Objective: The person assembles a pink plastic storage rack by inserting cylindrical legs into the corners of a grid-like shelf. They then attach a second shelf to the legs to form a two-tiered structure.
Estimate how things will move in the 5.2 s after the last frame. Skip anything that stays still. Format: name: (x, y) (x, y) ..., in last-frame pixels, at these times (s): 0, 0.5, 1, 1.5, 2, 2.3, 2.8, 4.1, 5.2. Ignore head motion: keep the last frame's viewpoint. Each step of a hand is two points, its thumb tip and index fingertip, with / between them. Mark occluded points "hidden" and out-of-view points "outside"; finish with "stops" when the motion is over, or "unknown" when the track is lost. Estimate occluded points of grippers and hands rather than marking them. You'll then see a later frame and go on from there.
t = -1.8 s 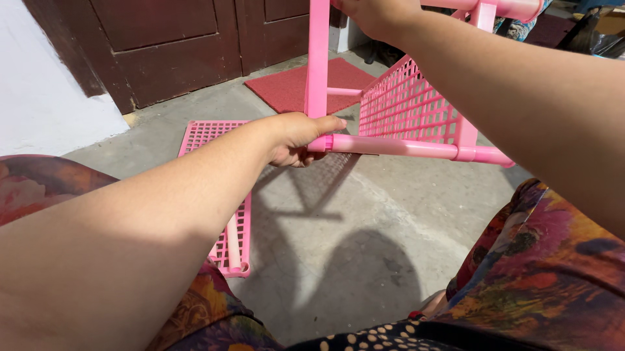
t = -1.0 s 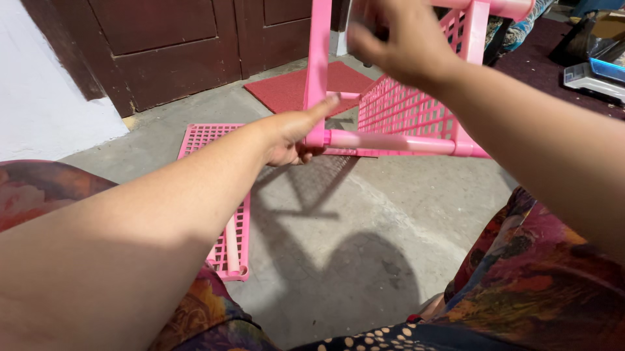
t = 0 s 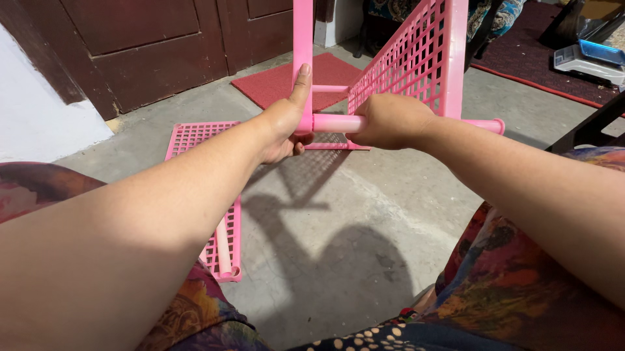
pink plastic storage rack: (381, 64) (381, 62) (377, 65) (378, 68) (375, 70) (376, 72) (375, 72) (374, 77) (364, 121)
left hand: (304, 65)/(319, 118) (332, 104)/(325, 123) (325, 106)/(318, 125) (320, 115)/(316, 131) (263, 63)/(287, 85) (231, 52)/(247, 84) (211, 47)/(234, 81) (267, 91)/(270, 102) (259, 136)/(282, 158)
right hand: (355, 137)/(365, 135) (352, 153)/(369, 148) (347, 154)/(365, 147) (343, 162)/(358, 159) (339, 166)/(356, 164) (341, 166)/(359, 164) (341, 166)/(358, 163) (339, 172)/(355, 170) (328, 221)/(346, 218)

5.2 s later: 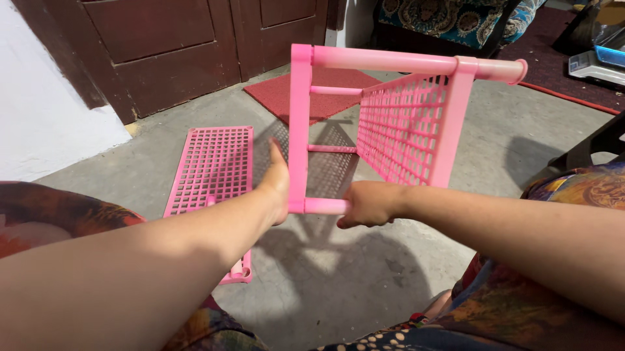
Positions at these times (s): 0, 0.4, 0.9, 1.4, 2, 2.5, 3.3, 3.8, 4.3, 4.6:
pink plastic storage rack: (376, 127) (376, 127) (375, 125) (374, 127) (361, 172) (362, 177) (358, 177) stops
left hand: (274, 140)/(295, 162) (250, 131)/(254, 153) (247, 123)/(269, 149) (246, 87)/(265, 109) (319, 175)/(315, 140) (319, 174)/(319, 141) (314, 176)/(318, 141) (309, 175)/(315, 137) (307, 168)/(315, 135) (312, 138)/(297, 118)
right hand: (340, 224)/(358, 221) (342, 224)/(362, 223) (341, 223)/(358, 221) (340, 227)/(361, 224) (357, 140)/(354, 114) (357, 182)/(379, 180) (354, 175)/(368, 171) (353, 183)/(375, 179) (389, 158)/(387, 144) (353, 172)/(376, 168)

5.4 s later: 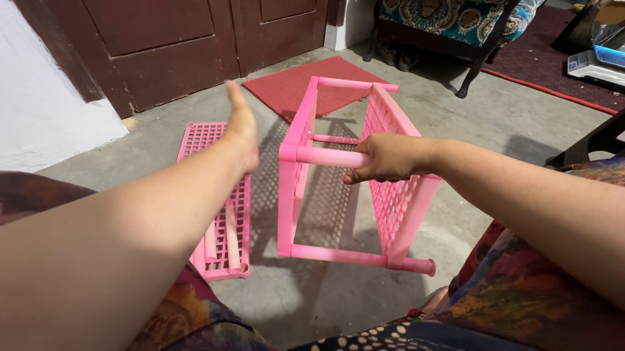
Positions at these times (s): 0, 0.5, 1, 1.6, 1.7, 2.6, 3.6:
pink plastic storage rack: (352, 175) (352, 178) (351, 179) (350, 179) (350, 179) (351, 178) (350, 160)
left hand: (236, 80)/(251, 109) (234, 84)/(239, 113) (231, 89)/(241, 120) (243, 97)/(256, 130) (267, 106)/(294, 141) (263, 91)/(269, 121) (303, 137)/(287, 96)
right hand: (345, 185)/(368, 180) (345, 190)/(365, 186) (344, 193)/(366, 189) (344, 194)/(366, 190) (344, 196)/(366, 191) (348, 193)/(368, 189) (471, 32)/(446, 50)

